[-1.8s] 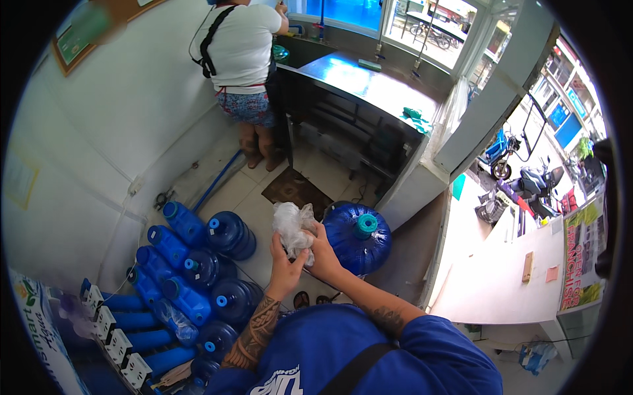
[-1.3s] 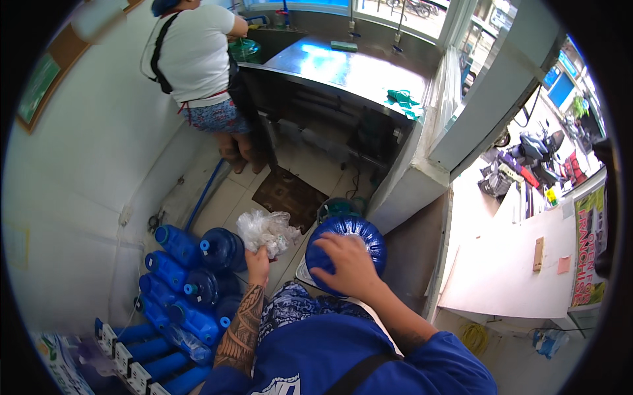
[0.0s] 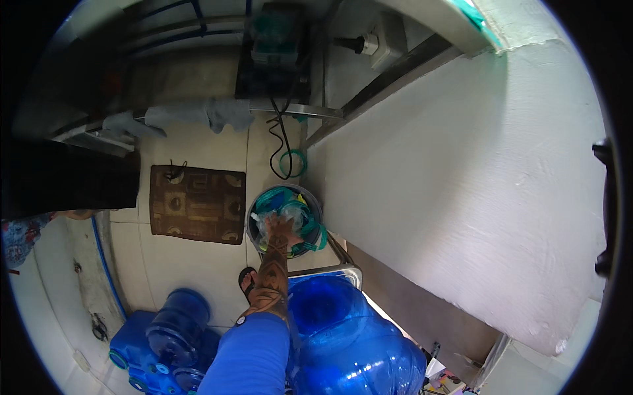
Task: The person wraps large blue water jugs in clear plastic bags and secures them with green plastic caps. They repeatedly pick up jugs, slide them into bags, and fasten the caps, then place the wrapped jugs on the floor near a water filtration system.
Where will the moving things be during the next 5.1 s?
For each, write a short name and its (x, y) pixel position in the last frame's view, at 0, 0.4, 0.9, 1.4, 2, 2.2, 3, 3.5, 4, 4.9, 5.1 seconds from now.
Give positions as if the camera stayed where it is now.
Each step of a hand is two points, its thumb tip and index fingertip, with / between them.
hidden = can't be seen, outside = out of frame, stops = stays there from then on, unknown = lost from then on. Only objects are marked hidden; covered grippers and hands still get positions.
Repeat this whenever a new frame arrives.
dark blue ribbed water jug: (346, 341) (350, 364) (353, 366) (352, 363) (348, 372) (349, 368) (347, 374) outside outside outside outside
green plastic cap wrap: hidden outside outside outside outside outside (350, 372) outside (247, 323) (292, 229) (292, 229)
left hand: (297, 239)/(291, 220) (293, 286)/(287, 266) outside outside outside outside (306, 367)/(302, 362) outside (248, 329)/(224, 298) (240, 326)/(233, 311) (226, 330)/(218, 318)
right hand: outside outside outside/(389, 391) outside/(380, 392) outside/(380, 391) outside/(378, 383) (409, 385)/(393, 383) outside outside outside outside

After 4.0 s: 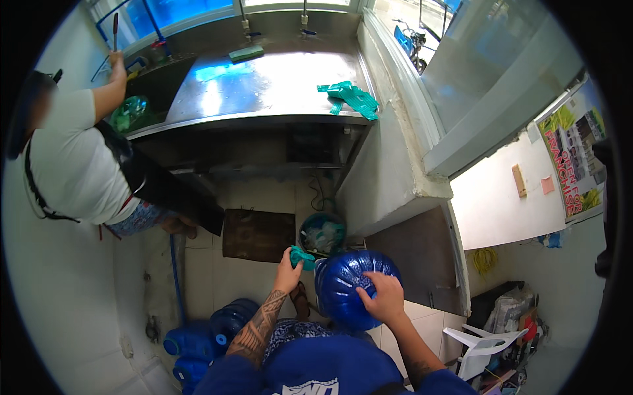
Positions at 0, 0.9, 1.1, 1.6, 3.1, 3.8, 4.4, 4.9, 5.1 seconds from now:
dark blue ribbed water jug: (356, 288) (356, 284) (355, 287) (359, 292) outside outside outside stops
green plastic cap wrap: (302, 259) (325, 230) (325, 230) (325, 230) hidden hidden hidden hidden hidden
left hand: (302, 261)/(291, 247) (292, 301)/(287, 295) (281, 306)/(275, 301) (286, 310)/(280, 307) (392, 393)/(391, 393) outside outside outside outside
right hand: (360, 286)/(366, 278) (360, 289)/(367, 284) (363, 288)/(367, 284) (397, 294)/(372, 272) outside outside outside outside outside

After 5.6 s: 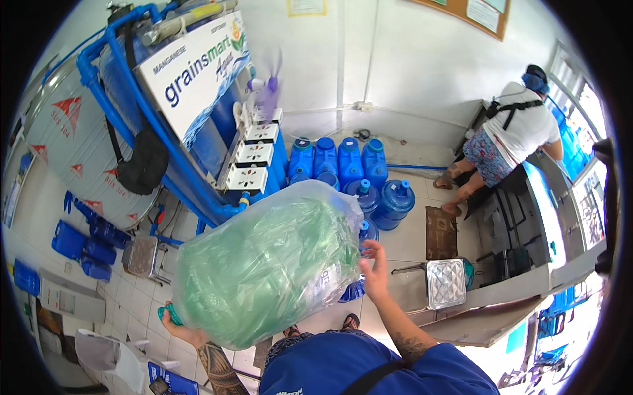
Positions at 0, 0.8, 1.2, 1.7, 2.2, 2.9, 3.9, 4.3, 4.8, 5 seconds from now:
green water jug: (267, 269) (292, 267) (295, 269) (298, 282) (298, 277) (328, 251) (327, 261) stops
clear plastic bag: (277, 263) (296, 266) (303, 265) (298, 269) (298, 254) (334, 217) (326, 242) (326, 236) (324, 230) (323, 235)
green plastic cap wrap: (170, 314) (238, 280) (242, 282) (252, 327) (283, 264) (330, 225) (323, 244) (325, 238) hidden hidden
left hand: (162, 310)/(166, 301) (248, 264)/(245, 261) (248, 270)/(243, 264) (271, 324)/(248, 298) (303, 262)/(284, 249) (338, 230)/(328, 218) (319, 262)/(309, 247) (313, 234)/(312, 230) (320, 233)/(320, 231) (329, 238)/(327, 236)
right hand: (358, 259)/(364, 245) (329, 288)/(331, 293) (347, 261)/(353, 270) (356, 222)/(351, 223) (338, 214)/(320, 218) (386, 189)/(371, 183) (340, 210)/(334, 212) (342, 209)/(341, 203) (322, 246)/(329, 221) (321, 245)/(326, 235)

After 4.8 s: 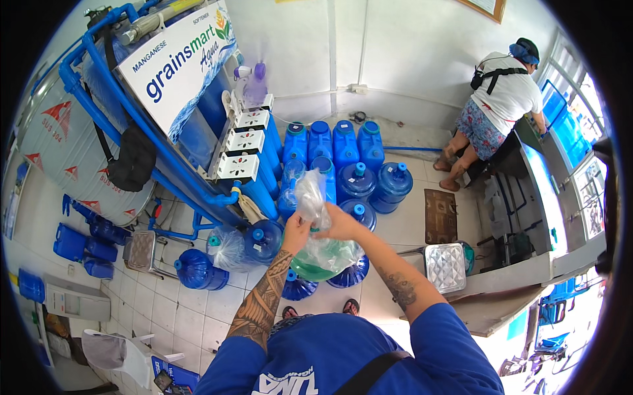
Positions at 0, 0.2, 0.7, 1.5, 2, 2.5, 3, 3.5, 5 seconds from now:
green water jug: (322, 255) (320, 249) (315, 250) (312, 244) (309, 250) (312, 253) (311, 248) stops
clear plastic bag: (318, 215) (317, 220) (318, 228) (364, 168) (332, 223) (329, 223) (321, 217) (325, 215) (325, 212)
green plastic cap wrap: hidden hidden hidden (312, 231) (313, 237) (310, 236) (315, 239) (320, 240) (324, 238)
left hand: (311, 219)/(312, 217) (320, 224)/(318, 222) (310, 266)/(306, 242) (320, 236)/(304, 220) (308, 234)/(300, 232) (305, 237)/(299, 233) (309, 240)/(300, 234) (316, 237)/(312, 230) (307, 238)/(304, 241)
right hand: (313, 233)/(320, 206) (314, 231)/(318, 220) (318, 209)/(311, 209) (360, 205)/(380, 173) (306, 264)/(321, 227) (301, 250)/(315, 226) (308, 252)/(310, 230) (311, 251)/(316, 229) (313, 246)/(321, 229)

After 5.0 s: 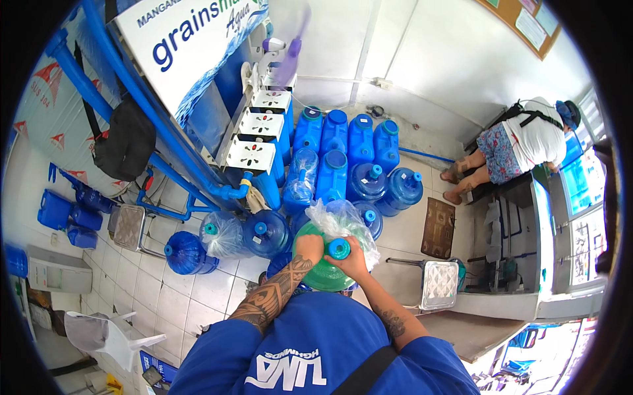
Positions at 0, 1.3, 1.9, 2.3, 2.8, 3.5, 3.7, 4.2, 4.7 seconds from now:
green water jug: (326, 259) (330, 254) (330, 254) (330, 254) (315, 249) (212, 276) (222, 281) (227, 278) (223, 283)
clear plastic bag: (345, 224) (359, 229) (366, 246) (379, 264) (396, 276) (361, 283) (339, 286) (336, 321) (337, 330)
green plastic cap wrap: (337, 249) (390, 206) (388, 232) (387, 248) hidden hidden hidden hidden hidden
left hand: (318, 244)/(313, 246) (356, 245)/(333, 200) (369, 246)/(367, 224) (370, 264)/(377, 243) (317, 240)/(309, 232) (220, 280)/(213, 276) (224, 286)/(217, 281) (218, 288)/(213, 284) (217, 243)/(208, 226)
right hand: (327, 259)/(338, 241) (382, 221)/(381, 210) (360, 250)/(361, 227) (375, 253)/(376, 241) (404, 266)/(398, 262) (357, 276)/(353, 274) (330, 279)/(333, 276) (330, 315)/(334, 310) (334, 325)/(328, 321)

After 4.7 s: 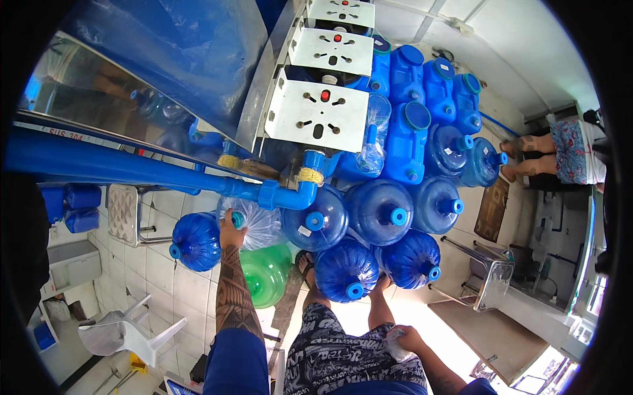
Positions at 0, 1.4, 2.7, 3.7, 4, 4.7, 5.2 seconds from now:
clear plastic bag: (399, 345) (445, 312) hidden hidden hidden (449, 289) (470, 270)
pale blue jug in clear plastic: (251, 221) (417, 392) (457, 266) (457, 259) (447, 259) (441, 253) (449, 253)
left hand: (243, 229)/(228, 206) (369, 394)/(356, 388) (475, 267)/(459, 237) (467, 254)/(432, 257) (454, 256)/(422, 259) (427, 242)/(428, 248) (443, 240)/(443, 249)
right hand: (396, 339)/(389, 332) (442, 315)/(440, 295) (452, 274)/(478, 230) (444, 262)/(465, 232) (441, 266)/(457, 237) (442, 263)/(453, 226) (472, 248)/(466, 217)

